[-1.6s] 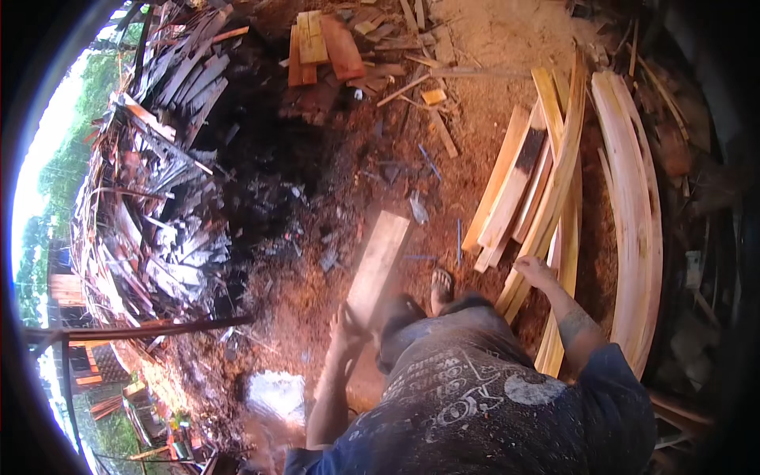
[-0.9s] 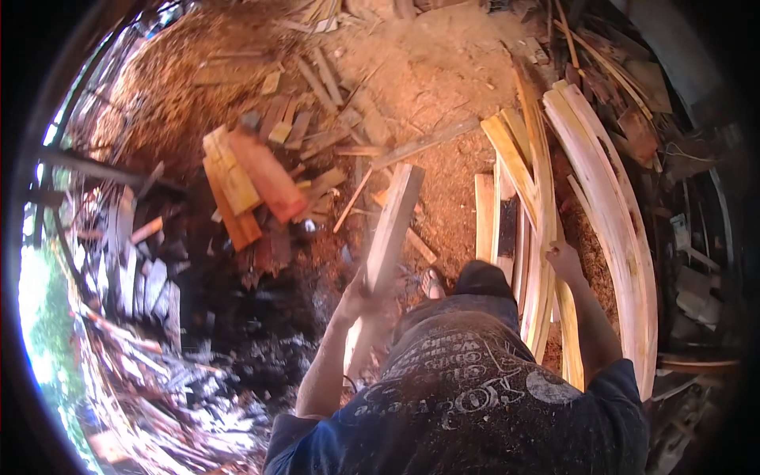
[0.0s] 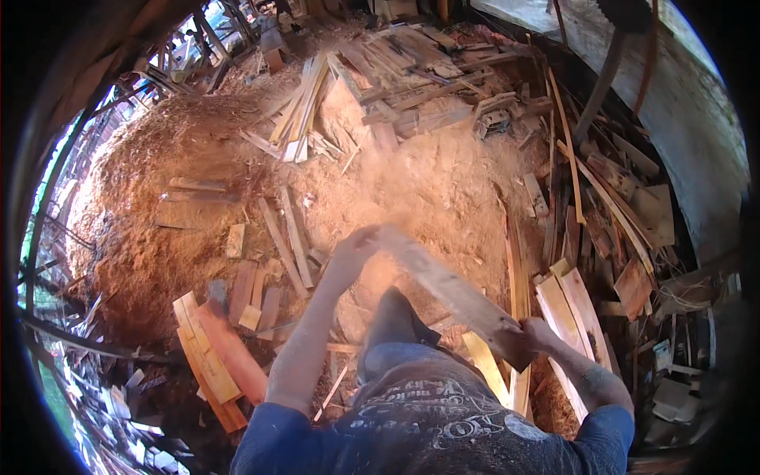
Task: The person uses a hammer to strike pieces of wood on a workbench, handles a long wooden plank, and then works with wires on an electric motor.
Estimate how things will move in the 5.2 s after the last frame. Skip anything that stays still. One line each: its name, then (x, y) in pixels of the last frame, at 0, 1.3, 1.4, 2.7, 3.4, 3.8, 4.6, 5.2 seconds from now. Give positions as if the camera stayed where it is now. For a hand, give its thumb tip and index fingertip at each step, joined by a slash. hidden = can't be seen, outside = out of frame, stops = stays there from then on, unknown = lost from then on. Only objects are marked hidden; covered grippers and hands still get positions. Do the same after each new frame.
short pale wooden plank: (454, 292) (403, 58) (394, 60) (384, 66) stops
claw hammer: hidden (423, 63) (423, 63) (418, 83) (424, 87) (426, 88) (427, 89) (438, 91)
left hand: (377, 245)/(377, 226) (397, 67)/(403, 74) (396, 69)/(398, 75) (387, 64)/(379, 75) stops
right hand: (509, 335)/(521, 331) (420, 63)/(429, 73) (414, 61)/(423, 71) (431, 85)/(434, 81) (435, 88)/(437, 84) (435, 90)/(438, 87) (432, 90)/(436, 90) (435, 95)/(436, 98)

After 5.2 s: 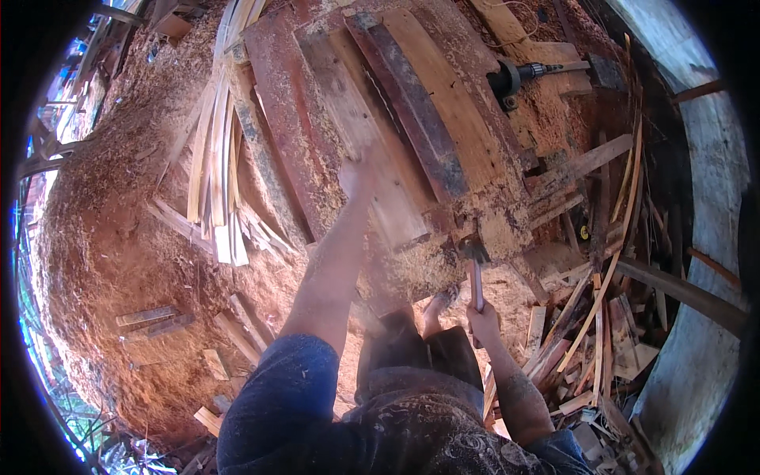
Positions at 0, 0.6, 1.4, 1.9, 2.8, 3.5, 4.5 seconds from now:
claw hammer: (476, 275) (468, 259) (463, 227) (462, 238) (483, 224) (463, 217) (474, 163)
right hand: (467, 312)/(466, 309) (472, 291)/(477, 288) (465, 260)/(466, 252) (444, 265)/(448, 248) (477, 250)/(471, 266) (460, 245)/(463, 259) (459, 206)/(463, 212)

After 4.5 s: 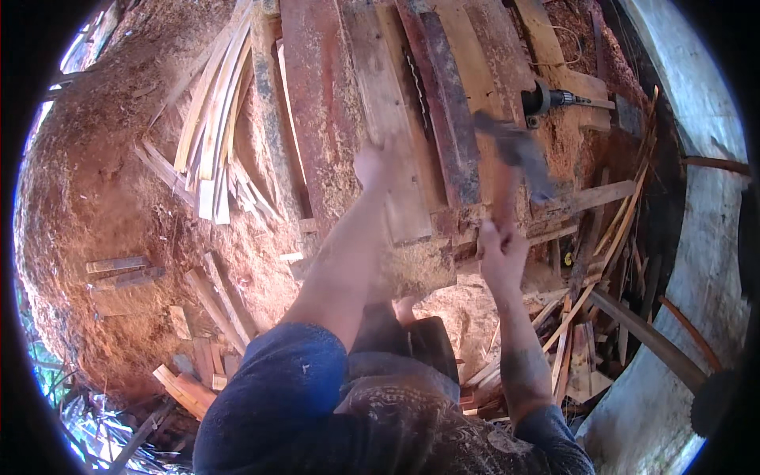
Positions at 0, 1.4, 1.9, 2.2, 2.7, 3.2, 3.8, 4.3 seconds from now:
short pale wooden plank: (387, 121) (383, 125) (386, 124) (370, 124) (377, 130) (379, 122) (394, 113) (395, 100)
claw hammer: (506, 184) (478, 213) (481, 215) (473, 212) (482, 215) (475, 213) (483, 212) outside
left hand: (394, 136)/(372, 148) (377, 77)/(359, 90) (384, 74)/(368, 85) (367, 69)/(343, 85) (376, 72)/(351, 85) (379, 69)/(355, 83) (386, 64)/(358, 79) (386, 67)/(363, 80)
right hand: (483, 222)/(482, 227) (472, 238)/(467, 259) (472, 239)/(468, 260) (465, 235)/(461, 258) (473, 237)/(470, 258) (467, 235)/(463, 257) (479, 238)/(474, 247) (489, 33)/(501, 42)

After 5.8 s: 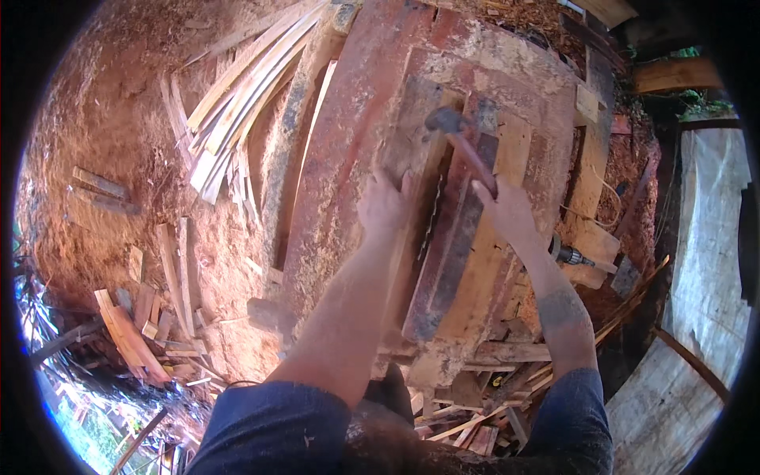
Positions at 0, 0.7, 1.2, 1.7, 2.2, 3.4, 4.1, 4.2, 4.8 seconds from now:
short pale wooden plank: (392, 208) (401, 195) (400, 195) (391, 202) (393, 225) (384, 224) (385, 235) (387, 237) (381, 264)
claw hammer: (467, 150) (488, 102) (485, 86) (474, 98) (426, 337) (454, 279) (418, 282) (412, 328) (382, 342)
left hand: (408, 174)/(380, 172) (416, 171)/(388, 171) (408, 175)/(378, 172) (403, 174)/(373, 171) (414, 174)/(384, 170) (411, 171)/(379, 168) (412, 169)/(380, 162) (413, 175)/(383, 166) (310, 276)/(307, 266)
right hand: (476, 189)/(494, 192) (493, 130)/(514, 134) (491, 121)/(510, 124) (472, 128)/(487, 134) (412, 359)/(422, 352) (419, 311)/(422, 312) (402, 316)/(417, 316) (390, 354)/(400, 355) (371, 364)/(383, 362)

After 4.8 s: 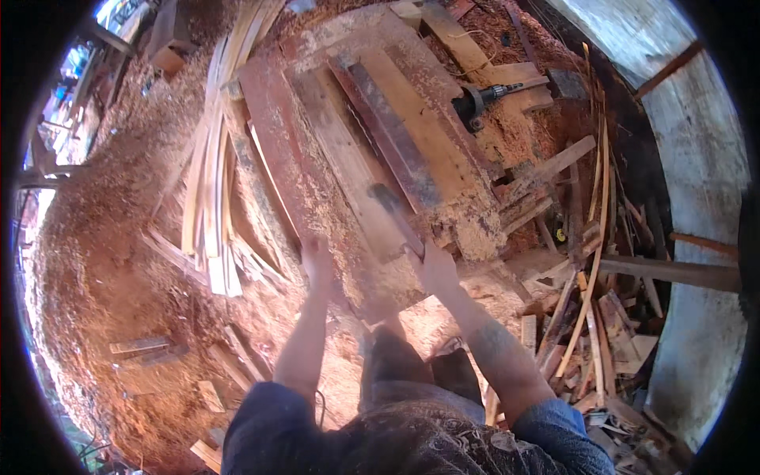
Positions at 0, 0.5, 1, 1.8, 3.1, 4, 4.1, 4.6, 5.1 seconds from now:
claw hammer: (400, 221) (474, 355) (520, 425) (559, 335) (580, 258) stops
flat metal file: hidden hidden hidden hidden hidden (487, 347) (486, 340) (420, 113) (359, 99)
left hand: (324, 237)/(320, 237) (374, 368)/(370, 364) outside (329, 377)/(323, 364) (456, 406)/(454, 404) (486, 380)/(481, 376) (485, 379)/(481, 376) (326, 283)/(310, 288) (333, 278)/(323, 287)
right hand: (412, 251)/(424, 247) (479, 374)/(485, 369) (510, 425)/(505, 428) (549, 355)/(550, 354) (543, 209)/(545, 211) (493, 359)/(480, 351) (489, 338)/(479, 337) (441, 106)/(447, 99) (359, 87)/(364, 73)

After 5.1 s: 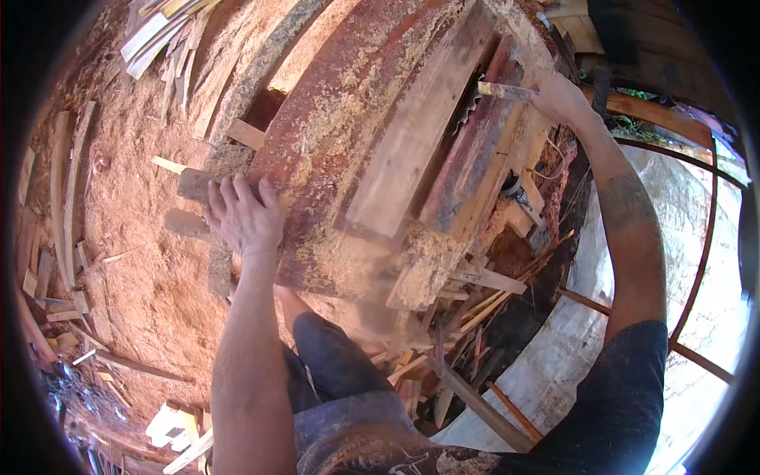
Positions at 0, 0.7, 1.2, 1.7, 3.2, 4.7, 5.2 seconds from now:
flat metal file: (508, 91) (490, 89) (488, 89) (546, 212) hidden hidden hidden
left hand: (261, 181)/(236, 175) (261, 181)/(236, 175) (260, 182)/(233, 177) (264, 178)/(235, 177) (216, 157)/(195, 151) (259, 253)/(268, 225) (261, 221)/(264, 225)
right hand: (530, 93)/(541, 93) (515, 85)/(513, 79) (518, 86)/(513, 80) (538, 232)/(543, 218) (444, 312)/(452, 308) (280, 418)/(275, 413) (262, 412)/(259, 407)

